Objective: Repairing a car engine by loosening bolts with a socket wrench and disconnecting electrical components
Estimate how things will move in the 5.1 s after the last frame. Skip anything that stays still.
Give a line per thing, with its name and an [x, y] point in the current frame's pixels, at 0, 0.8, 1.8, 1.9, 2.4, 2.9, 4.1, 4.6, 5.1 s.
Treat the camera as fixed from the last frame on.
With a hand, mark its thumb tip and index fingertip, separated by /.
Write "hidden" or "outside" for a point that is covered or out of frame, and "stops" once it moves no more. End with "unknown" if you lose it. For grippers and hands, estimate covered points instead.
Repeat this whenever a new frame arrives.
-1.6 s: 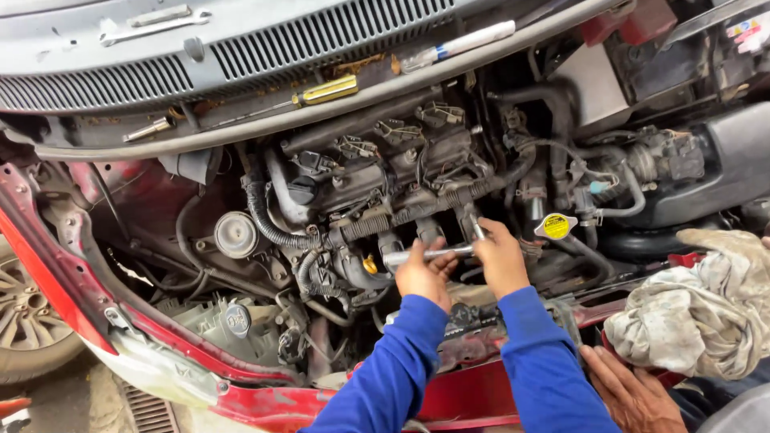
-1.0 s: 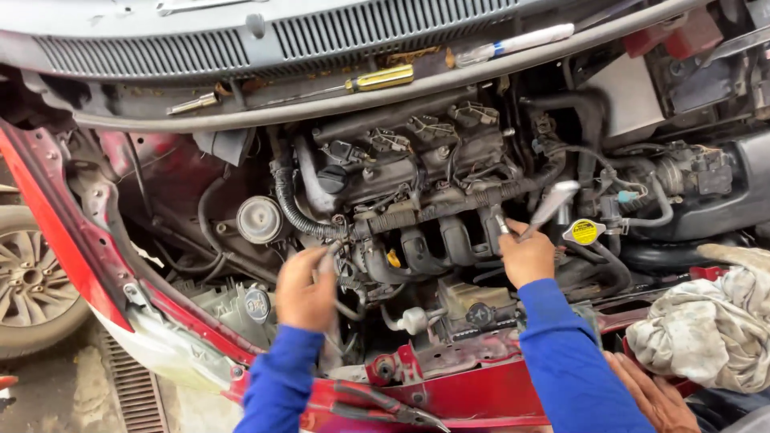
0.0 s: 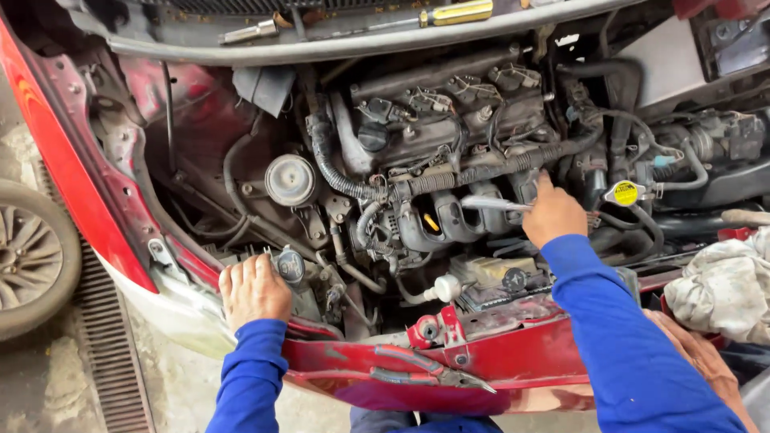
chrome ratchet socket wrench: [504, 204] [614, 171] [619, 178] [578, 174] [570, 173] [603, 184] [588, 192] [572, 177] [527, 189]
right hand: [537, 202]/[545, 175] [557, 194]/[545, 185] [551, 193]/[546, 188] [545, 203]/[541, 191] [552, 201]/[542, 192] [552, 203]/[547, 190] [556, 204]/[547, 197] [555, 174]/[557, 186] [518, 178]/[535, 203]

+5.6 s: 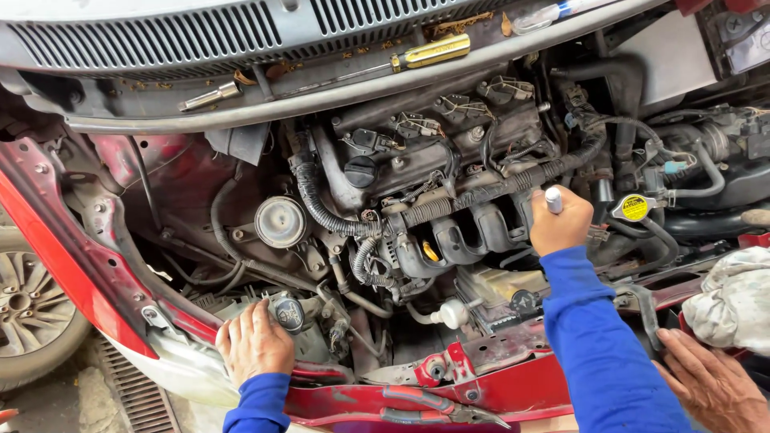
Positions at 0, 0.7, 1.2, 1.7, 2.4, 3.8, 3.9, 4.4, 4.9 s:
chrome ratchet socket wrench: [555, 203] [515, 225] [537, 210] [534, 209] [511, 241] outside outside [590, 393] [587, 395]
left hand: [268, 319]/[267, 301] [270, 318]/[266, 299] [270, 319]/[265, 301] [273, 319]/[266, 300] [272, 322]/[261, 303] outside outside [560, 421]/[553, 411] outside/[556, 409]
right hand: [539, 193]/[557, 218] [510, 216]/[520, 230] [532, 207]/[547, 226] [529, 206]/[531, 215] [511, 234]/[516, 237] outside outside [622, 391]/[629, 378] [634, 398]/[631, 370]

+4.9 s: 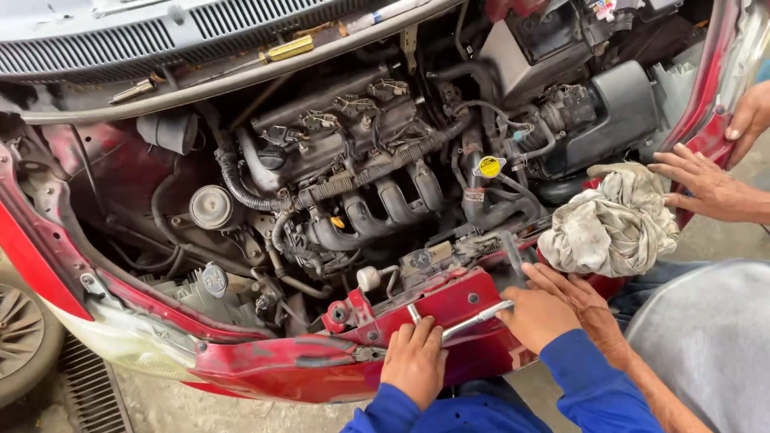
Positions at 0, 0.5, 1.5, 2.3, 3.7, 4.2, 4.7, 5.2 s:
curved black rubber breather hose: hidden hidden [463, 64] [451, 77] [450, 85] [463, 75] [454, 83] [450, 89]
left hand: [443, 350]/[437, 328] [274, 301]/[255, 295] [276, 299]/[257, 300] stops
right hand: [502, 314]/[505, 296] [508, 269]/[525, 290] [459, 73]/[459, 61] [443, 91]/[431, 83] [447, 100]/[441, 79] [465, 72]/[461, 69] [440, 81]/[447, 86] [441, 79]/[460, 89]

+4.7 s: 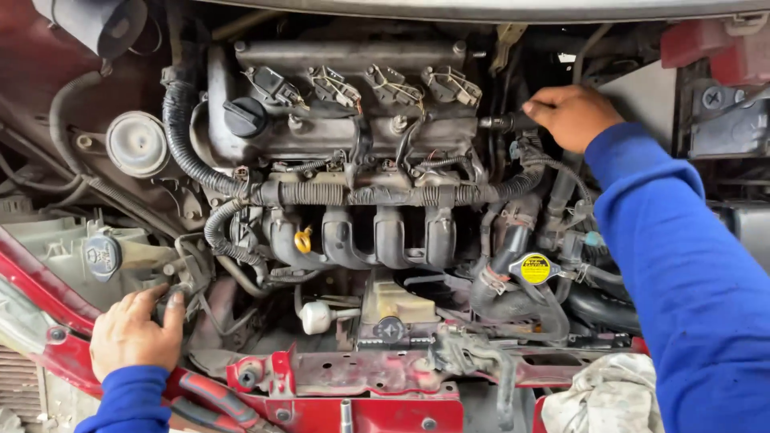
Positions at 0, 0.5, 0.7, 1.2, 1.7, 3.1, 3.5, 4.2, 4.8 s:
curved black rubber breather hose: [541, 118] [531, 121] [524, 121] [527, 119] [510, 124] [541, 114] [534, 123] [538, 119] [532, 120]
right hand: [524, 105]/[529, 112] [527, 99]/[542, 125] [516, 99]/[533, 125] [502, 141]/[501, 113] [511, 146]/[495, 110] [516, 131]/[514, 110] [522, 142]/[517, 119] [511, 139]/[507, 112] [508, 138]/[509, 110]

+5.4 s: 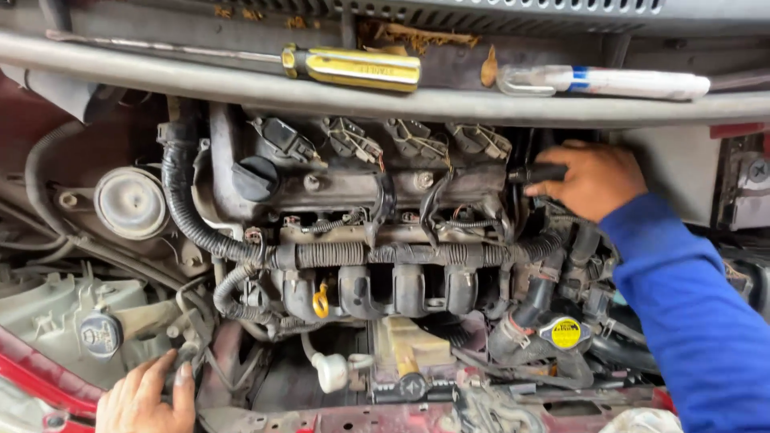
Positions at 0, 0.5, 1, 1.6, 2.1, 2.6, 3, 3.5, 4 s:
curved black rubber breather hose: [558, 172] [555, 170] [537, 181] [536, 176] [574, 170] [553, 177] [529, 181] [526, 176] [530, 171]
right hand: [528, 193]/[537, 161] [530, 192]/[538, 160] [512, 192]/[514, 167] [512, 190]/[514, 163] [565, 161]/[560, 143] [539, 191]/[535, 161] [517, 199]/[518, 164] [515, 191]/[519, 173] [520, 192]/[524, 172]

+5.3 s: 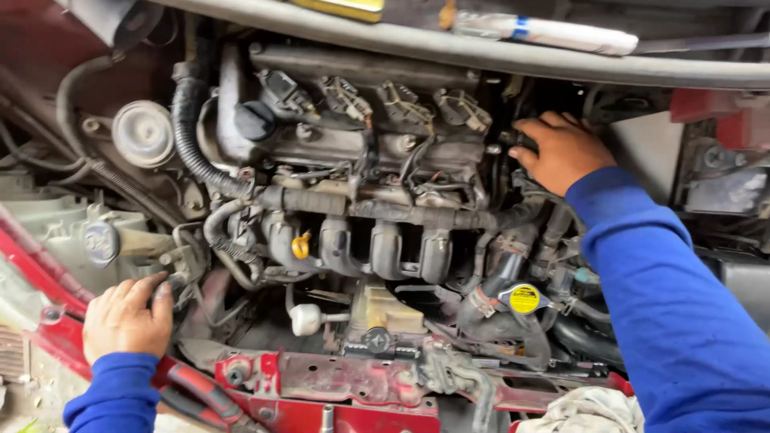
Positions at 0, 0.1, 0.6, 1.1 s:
curved black rubber breather hose: [528, 142] [526, 140] [513, 150] [536, 133]
right hand: [515, 152]/[517, 126] [514, 153]/[516, 118] [489, 178]/[495, 144] [528, 144]/[545, 147]

